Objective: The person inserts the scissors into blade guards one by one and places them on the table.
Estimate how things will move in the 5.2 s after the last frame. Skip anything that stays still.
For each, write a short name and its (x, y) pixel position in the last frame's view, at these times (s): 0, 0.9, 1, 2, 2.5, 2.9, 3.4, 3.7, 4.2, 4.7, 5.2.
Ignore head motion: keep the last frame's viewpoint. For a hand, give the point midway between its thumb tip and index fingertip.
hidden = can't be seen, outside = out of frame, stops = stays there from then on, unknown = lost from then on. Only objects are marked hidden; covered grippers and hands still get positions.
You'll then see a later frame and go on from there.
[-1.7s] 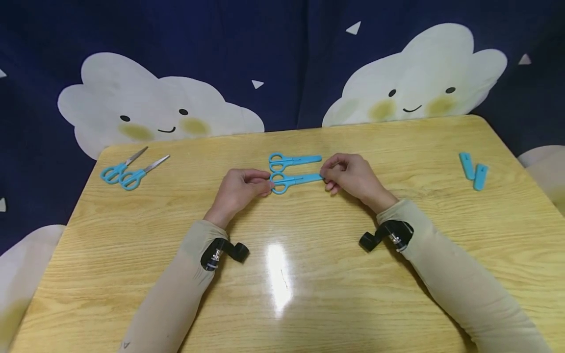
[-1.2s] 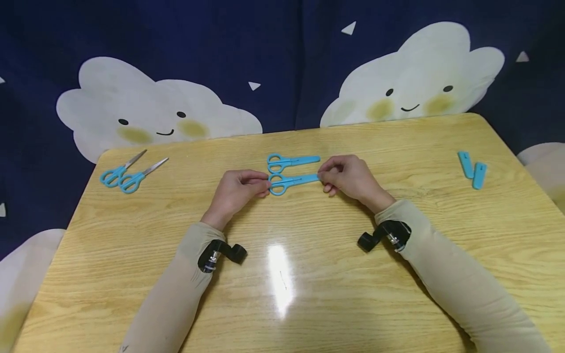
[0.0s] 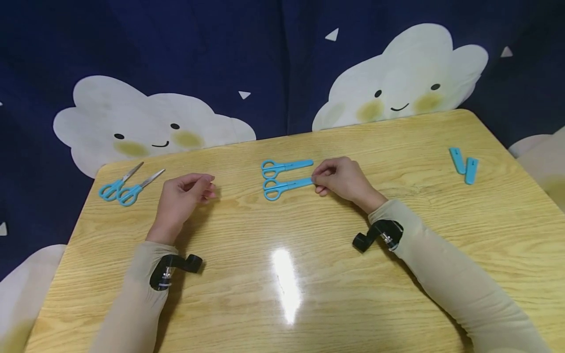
left hand: (214, 177) (160, 170) (157, 170) unknown

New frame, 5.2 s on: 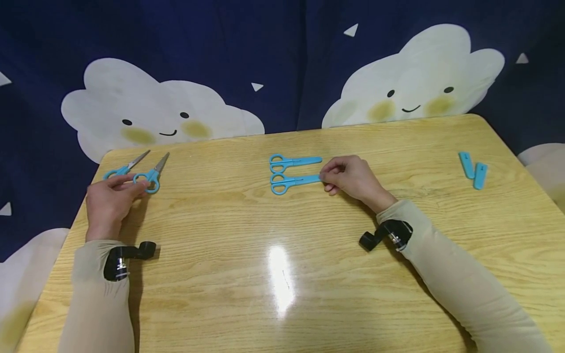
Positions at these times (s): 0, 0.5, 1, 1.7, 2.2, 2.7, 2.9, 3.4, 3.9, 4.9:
blue-handled scissors: (153, 176) (157, 175) (170, 174) (192, 173) (206, 173) (213, 175) (217, 176) (226, 177) (240, 180) (279, 186)
left hand: (145, 180) (149, 176) (158, 175) (181, 173) (193, 174) (200, 174) (204, 175) (213, 176) (226, 181) (265, 182)

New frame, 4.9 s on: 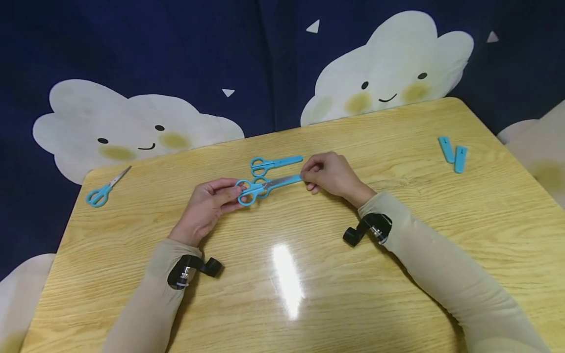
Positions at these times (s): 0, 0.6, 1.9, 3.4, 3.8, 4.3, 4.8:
blue-handled scissors: (259, 189) (267, 190) (274, 195) stops
left hand: (244, 187) (252, 189) (257, 194) stops
right hand: (303, 175) (303, 175) (305, 166) (371, 137) (389, 134) (414, 131) (428, 133)

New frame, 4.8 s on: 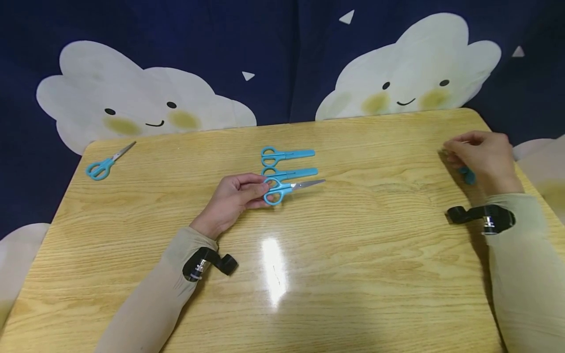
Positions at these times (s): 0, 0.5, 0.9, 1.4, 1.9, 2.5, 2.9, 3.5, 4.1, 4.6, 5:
blue plastic blade guard: hidden (460, 162) (460, 160) (457, 159) (452, 157) (448, 156) (443, 154) (433, 152) (427, 149) (424, 144) (421, 139)
right hand: (446, 141) (456, 149) (459, 153) (462, 155) (458, 155) (456, 160) (451, 160) (441, 158) (437, 153) (437, 143) (433, 139)

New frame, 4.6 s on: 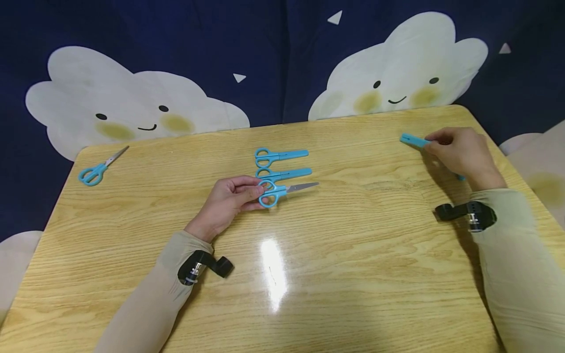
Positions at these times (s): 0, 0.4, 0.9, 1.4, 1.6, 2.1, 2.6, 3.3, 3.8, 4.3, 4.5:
blue plastic blade guard: (415, 141) (411, 136) (404, 135) (392, 137) (388, 139) (382, 140) (379, 142) (366, 149) (355, 155) (348, 162) (345, 163)
right hand: (428, 140) (424, 137) (419, 135) (409, 136) (405, 136) (400, 137) (396, 139) (382, 146) (372, 152) (365, 157) (362, 159)

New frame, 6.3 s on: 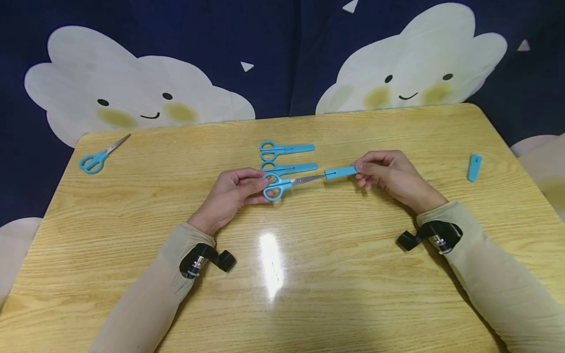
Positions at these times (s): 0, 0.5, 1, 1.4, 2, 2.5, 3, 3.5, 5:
blue plastic blade guard: (341, 173) (338, 174) (334, 175) (327, 176) (319, 178) (317, 178) stops
right hand: (357, 168) (354, 169) (349, 170) (343, 171) (335, 173) (331, 174) stops

